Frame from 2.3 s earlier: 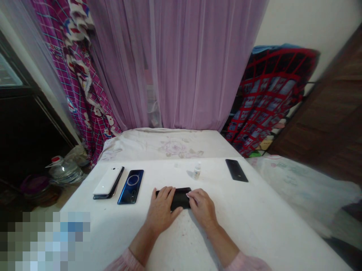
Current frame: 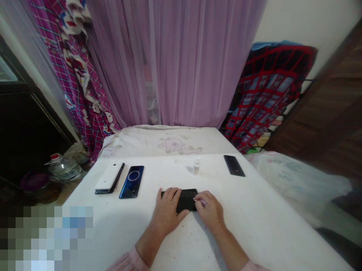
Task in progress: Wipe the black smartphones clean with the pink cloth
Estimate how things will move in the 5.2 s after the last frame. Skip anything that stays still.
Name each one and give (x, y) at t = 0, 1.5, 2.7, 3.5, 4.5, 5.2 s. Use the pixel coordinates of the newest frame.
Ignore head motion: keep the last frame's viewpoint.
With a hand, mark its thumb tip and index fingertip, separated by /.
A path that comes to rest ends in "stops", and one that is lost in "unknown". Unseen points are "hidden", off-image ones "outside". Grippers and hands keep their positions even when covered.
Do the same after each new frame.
small pink cloth: (196, 199) (199, 188) (199, 201) (196, 201) (201, 206) (193, 206)
right hand: (200, 201)/(194, 201) (200, 188)/(196, 186) (203, 206)/(195, 198) (200, 205)/(192, 202) (207, 211)/(197, 206) (198, 211)/(188, 207)

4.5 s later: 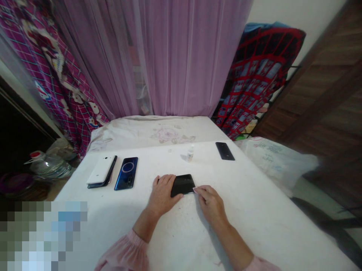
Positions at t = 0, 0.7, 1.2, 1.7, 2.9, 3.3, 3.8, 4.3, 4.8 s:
small pink cloth: (195, 190) (188, 191) (191, 189) (185, 175) (191, 185) (189, 178) (191, 180) (191, 182) (193, 179)
right hand: (201, 194)/(192, 191) (193, 194)/(183, 192) (196, 192)/(187, 191) (188, 175)/(183, 176) (193, 186)/(187, 186) (193, 180)/(186, 178) (195, 183)/(188, 181) (194, 184)/(188, 182) (196, 181)/(190, 179)

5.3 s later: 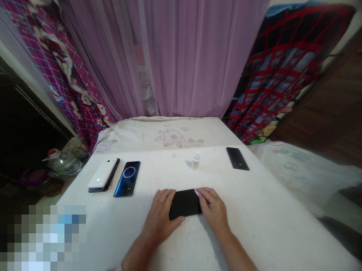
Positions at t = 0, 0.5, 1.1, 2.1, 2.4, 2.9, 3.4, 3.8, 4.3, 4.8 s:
small pink cloth: (197, 191) (197, 191) (198, 192) (196, 190) (199, 204) (190, 180) (193, 196) (189, 178) (182, 180) (181, 179)
black smartphone: (181, 203) (180, 203) (181, 205) (179, 202) (180, 203) (177, 196) (177, 190) stops
left hand: (180, 216)/(176, 191) (178, 215)/(176, 191) (178, 216)/(176, 192) (179, 213)/(178, 191) (180, 213)/(177, 191) (180, 206)/(173, 186) (179, 200)/(173, 181) stops
right hand: (201, 193)/(194, 191) (201, 193)/(194, 191) (201, 193)/(195, 191) (200, 194)/(192, 190) (205, 211)/(195, 204) (195, 184)/(186, 181) (200, 202)/(189, 196) (194, 181)/(186, 179) (186, 181)/(180, 182) (184, 181)/(179, 181)

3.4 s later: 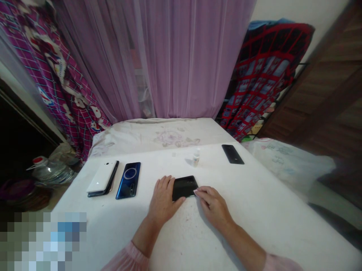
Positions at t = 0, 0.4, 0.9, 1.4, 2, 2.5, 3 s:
small pink cloth: (196, 192) (190, 176) (183, 178) (183, 177) (191, 179) (195, 193) (197, 194)
right hand: (203, 197)/(192, 192) (195, 178)/(187, 176) (187, 178)/(181, 180) (186, 178)/(181, 179) (193, 180)/(188, 180) (198, 196)/(192, 195) (201, 195)/(194, 194)

